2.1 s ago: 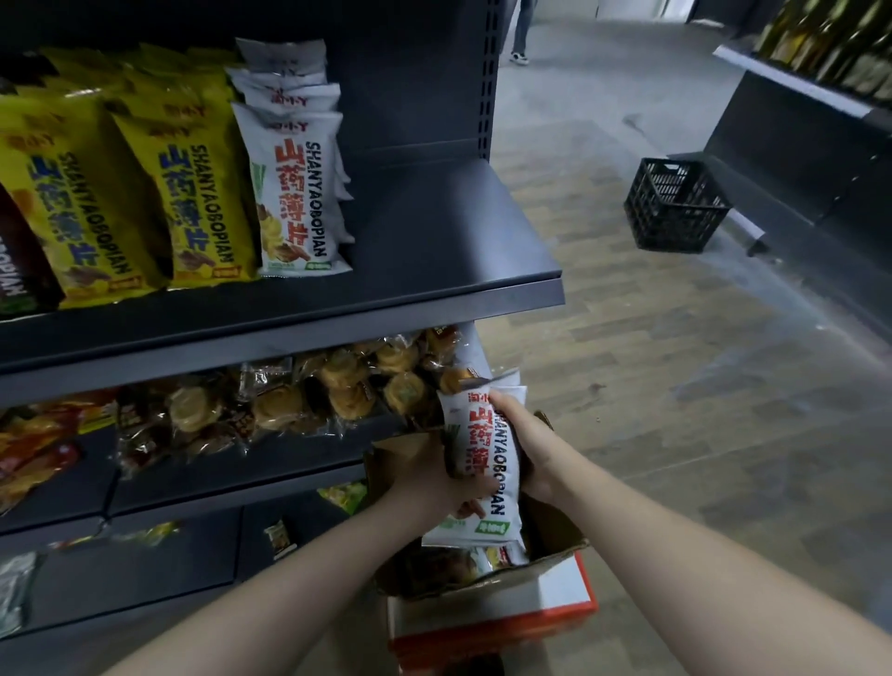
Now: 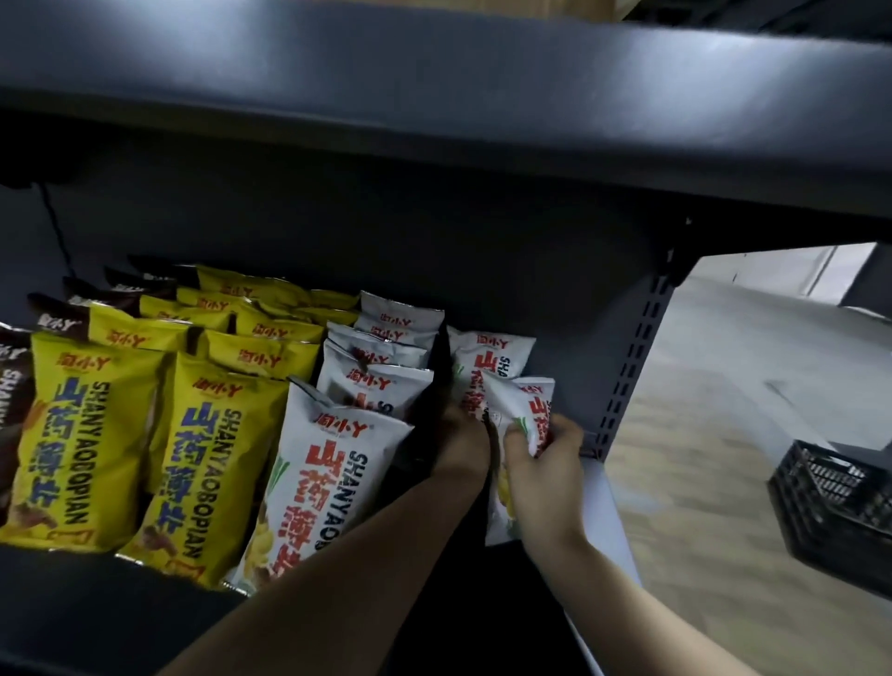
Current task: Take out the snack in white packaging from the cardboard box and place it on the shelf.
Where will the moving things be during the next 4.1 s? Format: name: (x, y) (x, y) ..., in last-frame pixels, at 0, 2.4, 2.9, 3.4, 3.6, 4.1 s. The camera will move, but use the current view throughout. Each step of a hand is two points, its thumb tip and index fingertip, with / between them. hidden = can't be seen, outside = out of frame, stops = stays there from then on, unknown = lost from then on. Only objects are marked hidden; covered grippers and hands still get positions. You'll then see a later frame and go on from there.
white snack bag: (516, 449) (477, 393) (476, 395) (474, 394) (476, 392) (484, 393)
right hand: (515, 424)/(539, 416) (453, 420)/(461, 409) (455, 430)/(471, 413) (449, 442)/(470, 418) (453, 441)/(472, 418) (457, 445)/(473, 420)

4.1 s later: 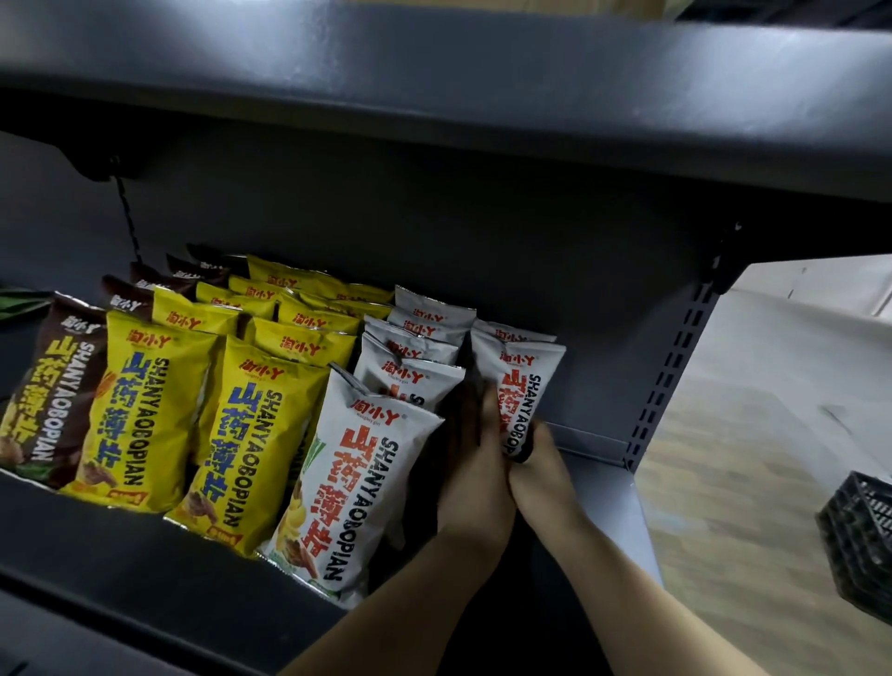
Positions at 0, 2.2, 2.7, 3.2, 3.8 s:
right hand: (484, 442)/(501, 419) outside unknown

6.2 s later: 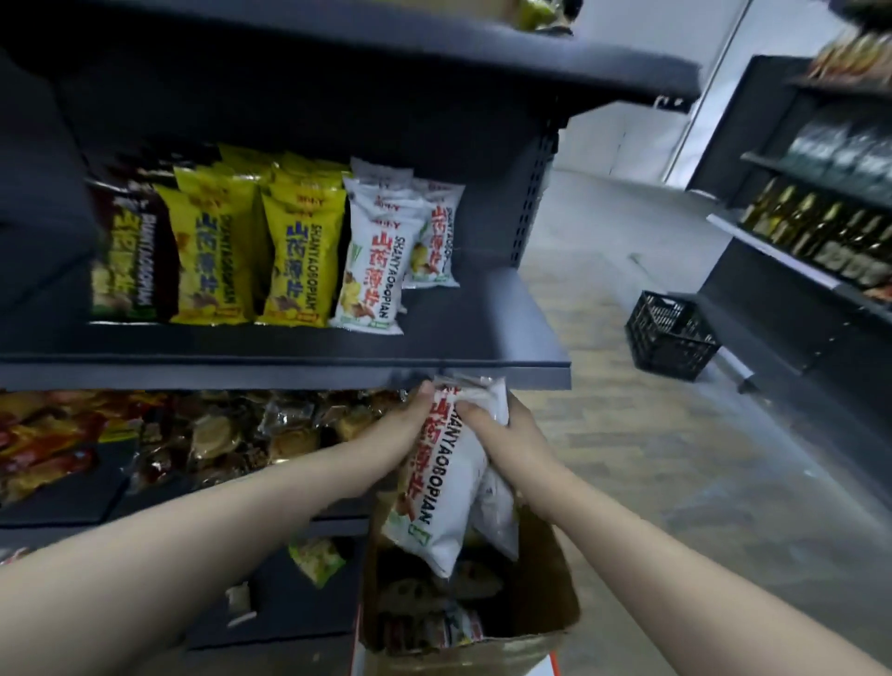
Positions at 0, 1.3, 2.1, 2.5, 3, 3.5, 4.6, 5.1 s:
white snack bag: (439, 474) (450, 238) (447, 228) (445, 229) (444, 195) stops
white snack bag: (495, 495) (489, 279) (468, 274) (472, 266) (474, 268) (456, 264) (441, 268) (440, 271)
left hand: (440, 373)/(454, 391) (461, 276)/(424, 268) (457, 278)/(411, 234) (457, 275)/(408, 227) (496, 285)/(470, 241) (477, 284)/(424, 231) (463, 280)/(428, 256) (449, 303)/(435, 251)
right hand: (458, 400)/(456, 387) (488, 216)/(491, 241) (474, 217)/(485, 222) (473, 211)/(490, 219) (464, 239)/(474, 225) (449, 234)/(455, 235) (434, 232)/(439, 218) (459, 232)/(483, 227)

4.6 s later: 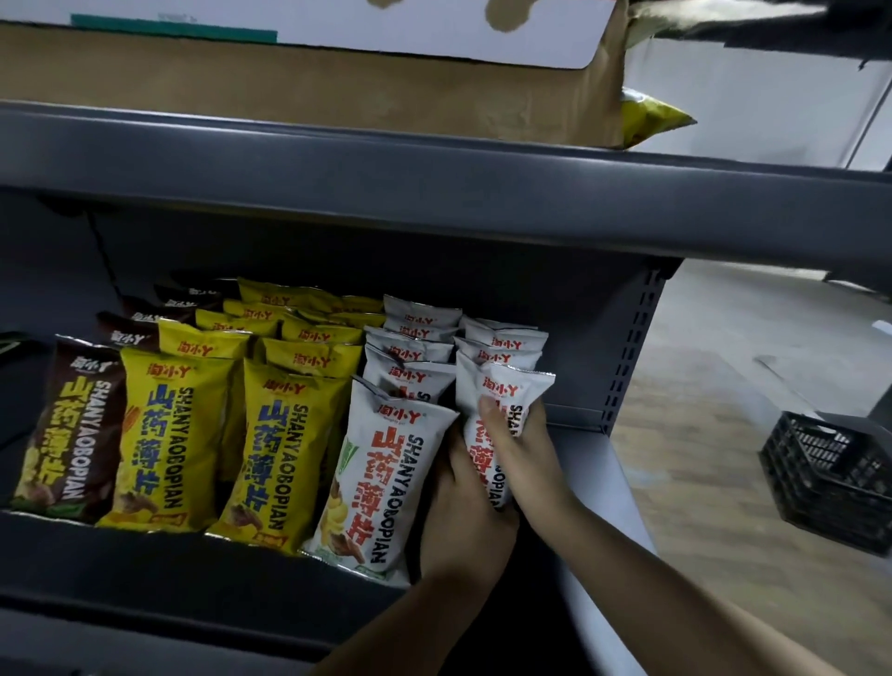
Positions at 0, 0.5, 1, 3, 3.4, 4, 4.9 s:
left hand: (521, 479)/(473, 428) (487, 548)/(472, 449) (412, 490)/(336, 415) outside unknown
right hand: (481, 402)/(492, 379) (517, 412)/(558, 395) (381, 416)/(384, 411) outside unknown

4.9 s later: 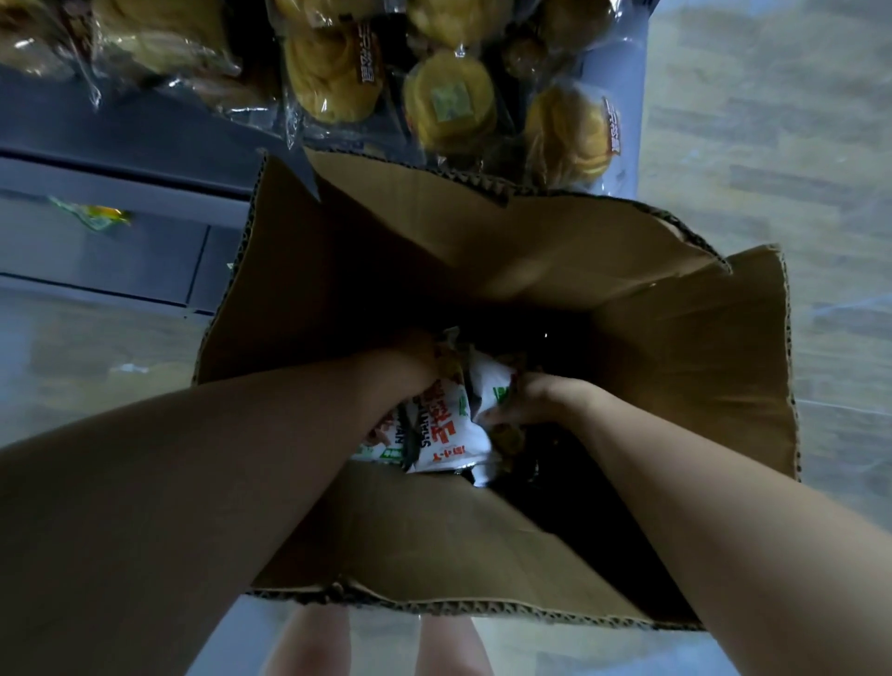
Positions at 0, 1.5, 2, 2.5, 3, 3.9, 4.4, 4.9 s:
white snack bag: (443, 418) (443, 416) (456, 385) (405, 320) hidden hidden hidden hidden
white snack bag: (491, 404) (503, 415) (550, 424) hidden hidden hidden hidden hidden
left hand: (427, 355)/(419, 347) (453, 371)/(417, 330) (442, 395)/(460, 358) unknown
right hand: (473, 425)/(499, 388) (478, 394)/(493, 386) (514, 358)/(508, 351) unknown

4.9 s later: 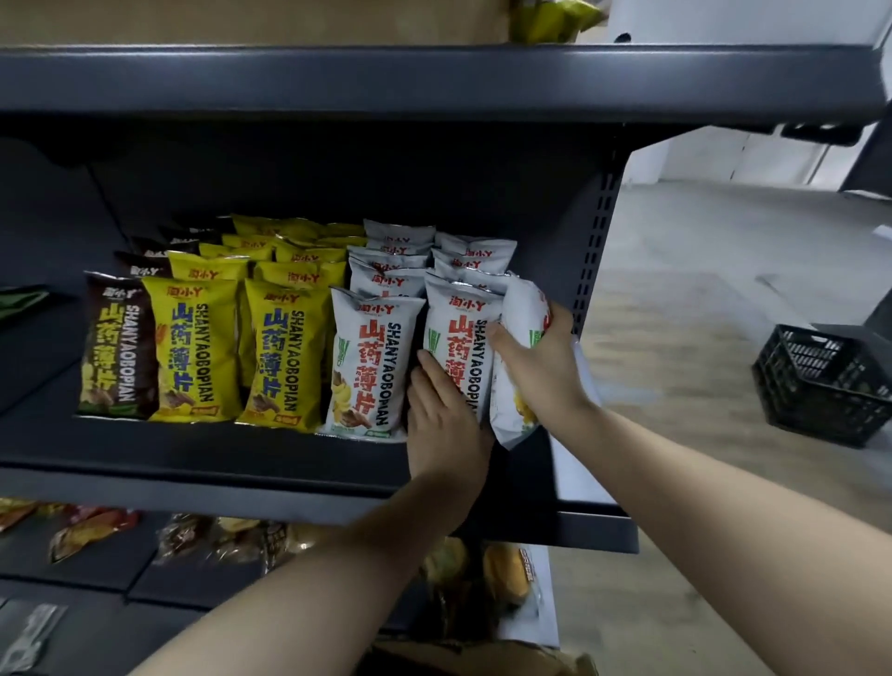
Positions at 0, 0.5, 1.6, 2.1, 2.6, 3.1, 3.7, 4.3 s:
white snack bag: (519, 362) (546, 361) (548, 305) (542, 291) (536, 290) (534, 286) (523, 292) (523, 292)
left hand: (482, 422)/(426, 366) (487, 371)/(448, 316) (562, 359)/(505, 315) unknown
right hand: (491, 319)/(541, 296) (532, 310)/(579, 294) (526, 301)/(536, 301) (527, 314)/(538, 310) (520, 297)/(533, 298) (531, 327)/(536, 318) (592, 350)/(593, 364) (653, 618)/(652, 641)

